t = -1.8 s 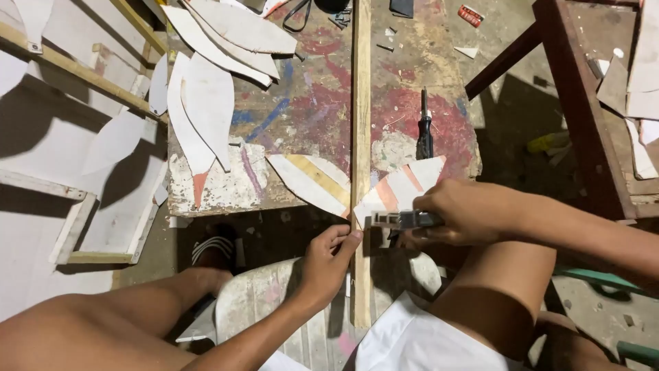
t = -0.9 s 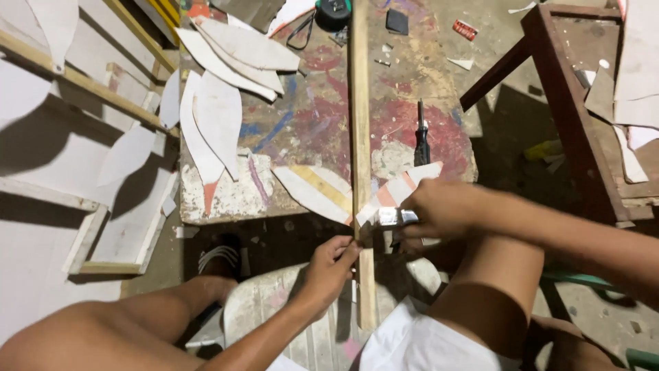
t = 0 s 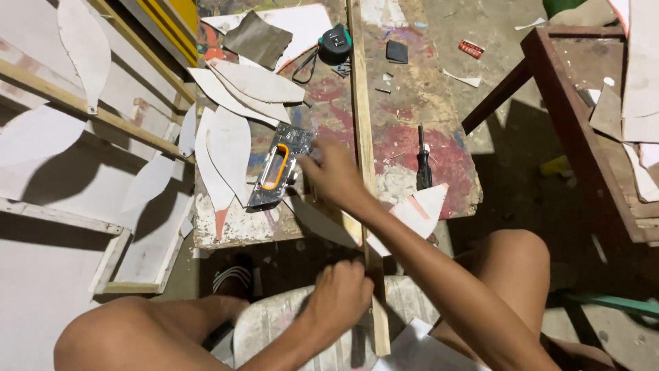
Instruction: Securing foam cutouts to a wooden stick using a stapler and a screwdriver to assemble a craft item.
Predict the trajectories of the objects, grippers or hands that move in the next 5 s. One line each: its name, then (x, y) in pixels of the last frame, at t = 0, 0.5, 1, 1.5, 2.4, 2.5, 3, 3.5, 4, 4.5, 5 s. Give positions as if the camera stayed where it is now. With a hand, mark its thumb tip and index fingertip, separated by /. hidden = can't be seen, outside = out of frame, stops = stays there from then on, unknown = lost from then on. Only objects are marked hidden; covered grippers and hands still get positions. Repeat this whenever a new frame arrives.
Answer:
black-handled screwdriver: (422, 160) (422, 160) (426, 156) (426, 147) (451, 181) (454, 188) (431, 213) (421, 213) (420, 227) (419, 235) (410, 231)
long wooden stick with striped foam leaves attached: (367, 175) (366, 173) (367, 178) (367, 178) (366, 195) stops
left hand: (364, 279)/(355, 285) (379, 241)/(363, 239) (387, 116)/(383, 118) (391, 67)/(389, 66) (374, 242)/(381, 235) (375, 244)/(381, 237) (377, 245)/(381, 237) (377, 246)/(381, 239) (389, 252)/(392, 234) (383, 256)/(396, 236) (366, 246)/(392, 235)
right hand: (296, 155)/(306, 155) (424, 178)/(418, 190) (428, 166)/(426, 164) (419, 170)/(420, 163) (471, 168)/(477, 163) (482, 166)/(484, 161) (444, 205)/(456, 185) (432, 206)/(442, 183) (414, 222)/(437, 195) (420, 222)/(453, 221) (423, 231)/(423, 204)

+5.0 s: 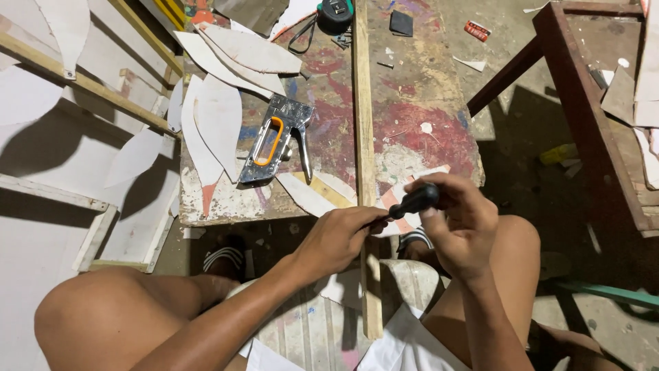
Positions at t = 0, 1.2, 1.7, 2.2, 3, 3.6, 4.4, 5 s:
black-handled screwdriver: (409, 204) (415, 205) (410, 198) (412, 192) (424, 204) (427, 210) (416, 216) (411, 204)
left hand: (361, 224)/(389, 213) (376, 214)/(390, 211) (375, 218)/(392, 212) (370, 218)/(384, 216) (384, 223)/(398, 218) (385, 229)/(396, 216) (383, 226)/(399, 219) (385, 219)/(397, 212)
right hand: (422, 206)/(424, 178) (408, 200)/(432, 182) (417, 198)/(428, 168) (426, 197)/(423, 164) (419, 197)/(454, 190) (397, 211)/(425, 200) (417, 220)/(419, 196) (418, 211)/(441, 186)

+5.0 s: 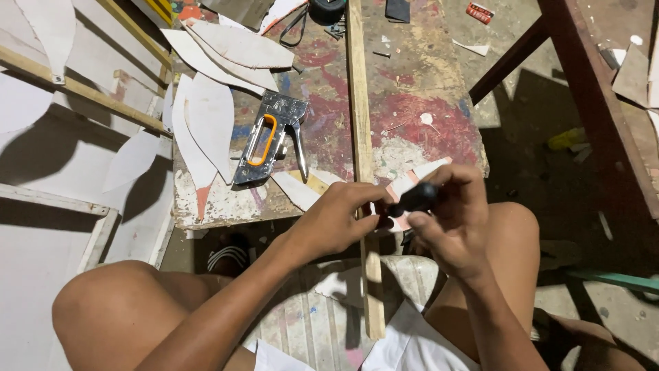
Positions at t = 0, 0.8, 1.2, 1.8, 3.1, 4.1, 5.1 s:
black-handled screwdriver: (410, 202) (405, 199) (417, 197) (419, 214) (426, 198) (422, 189) (438, 220)
left hand: (383, 218)/(396, 210) (375, 217)/(396, 215) (381, 217)/(400, 203) (401, 230)/(402, 207) (407, 226)/(412, 201) (403, 198)/(407, 193) (388, 226)/(421, 214)
right hand: (417, 209)/(440, 182) (429, 205)/(420, 172) (414, 219)/(453, 194) (427, 231)/(437, 192) (413, 204)/(444, 194) (446, 191)/(433, 166) (412, 216)/(412, 171)

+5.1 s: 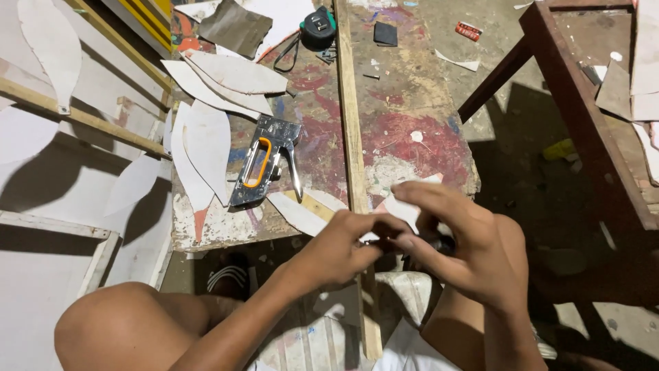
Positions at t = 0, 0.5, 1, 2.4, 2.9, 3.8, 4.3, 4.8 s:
black-handled screwdriver: (424, 242) (395, 226) (418, 218) (427, 215) (412, 217) (385, 213) (404, 224) (403, 222)
left hand: (379, 247)/(410, 234) (383, 212)/(396, 226) (394, 227)/(419, 229) (396, 233)/(408, 217) (394, 214)/(403, 222) (376, 204)/(395, 228) (401, 252)/(410, 204) (390, 248)/(407, 202)
right hand: (400, 238)/(397, 194) (421, 234)/(407, 196) (401, 217)/(443, 231) (410, 196)/(454, 229) (407, 229)/(425, 202) (416, 227)/(397, 187) (389, 224)/(437, 223) (393, 234)/(427, 208)

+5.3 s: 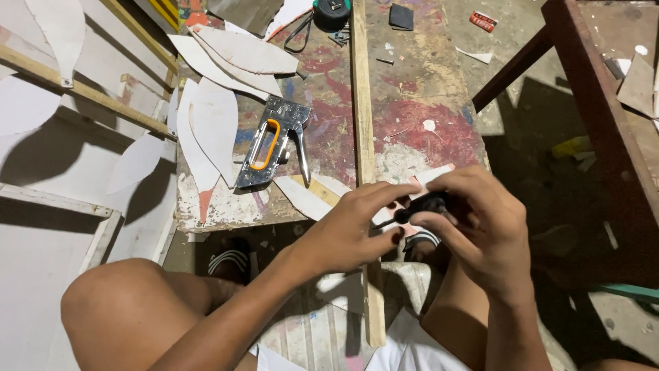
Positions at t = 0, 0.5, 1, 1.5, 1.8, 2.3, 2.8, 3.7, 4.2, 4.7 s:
black-handled screwdriver: (415, 209) (418, 199) (426, 205) (426, 206) (437, 210) (417, 229) (396, 228) (395, 228) (406, 226) (406, 192)
small dark screw: hidden hidden hidden hidden hidden (379, 231) (367, 232) (365, 231) (371, 230) hidden
left hand: (405, 230)/(423, 187) (399, 208)/(407, 201) (411, 214)/(421, 213) (420, 232)/(426, 205) (411, 217)/(427, 207) (383, 217)/(389, 196) (366, 247)/(351, 254) (355, 244)/(340, 249) (376, 248)/(373, 223) (352, 258)/(346, 231)
right hand: (413, 219)/(430, 187) (445, 206)/(433, 178) (454, 202)/(446, 181) (439, 192)/(459, 186) (434, 185)/(470, 214) (426, 247)/(435, 227) (403, 238)/(423, 236) (424, 232)/(419, 237) (408, 223)/(417, 226) (410, 198)/(402, 199)

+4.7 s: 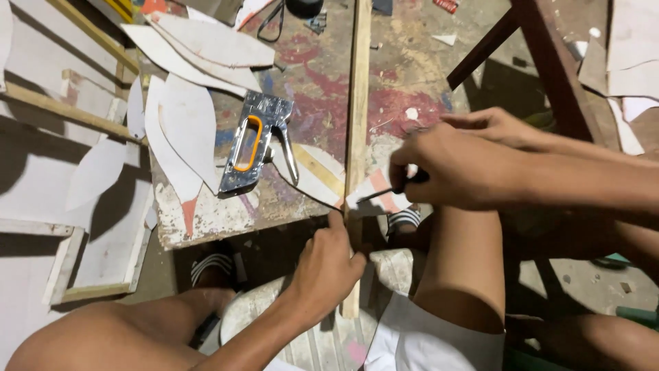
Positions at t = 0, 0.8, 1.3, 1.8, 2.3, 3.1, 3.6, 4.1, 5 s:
black-handled screwdriver: (404, 183) (412, 153) (442, 174) (450, 168) (446, 166) (436, 162) (409, 166) (432, 163) (432, 150)
long wooden stick with striped foam leaves attached: (357, 149) (370, 125) (382, 128) (398, 116) (397, 114) (391, 116) stops
small dark screw: hidden hidden (391, 185) (408, 170) (404, 169) (395, 170) (391, 171) (390, 173) hidden
left hand: (351, 253)/(342, 226) (378, 242)/(365, 228) (405, 253)/(381, 207) (400, 230)/(393, 185) (398, 225)/(391, 186) (387, 222)/(386, 186) (377, 236)/(380, 198) (383, 208)/(378, 193) (384, 173)/(398, 160)
right hand: (408, 189)/(400, 191) (420, 152)/(424, 151) (466, 191)/(437, 170) (463, 185)/(450, 172) (456, 182)/(445, 172) (441, 170)/(428, 163) (444, 170)/(457, 175) (428, 161)/(434, 158) (459, 154)/(448, 131)

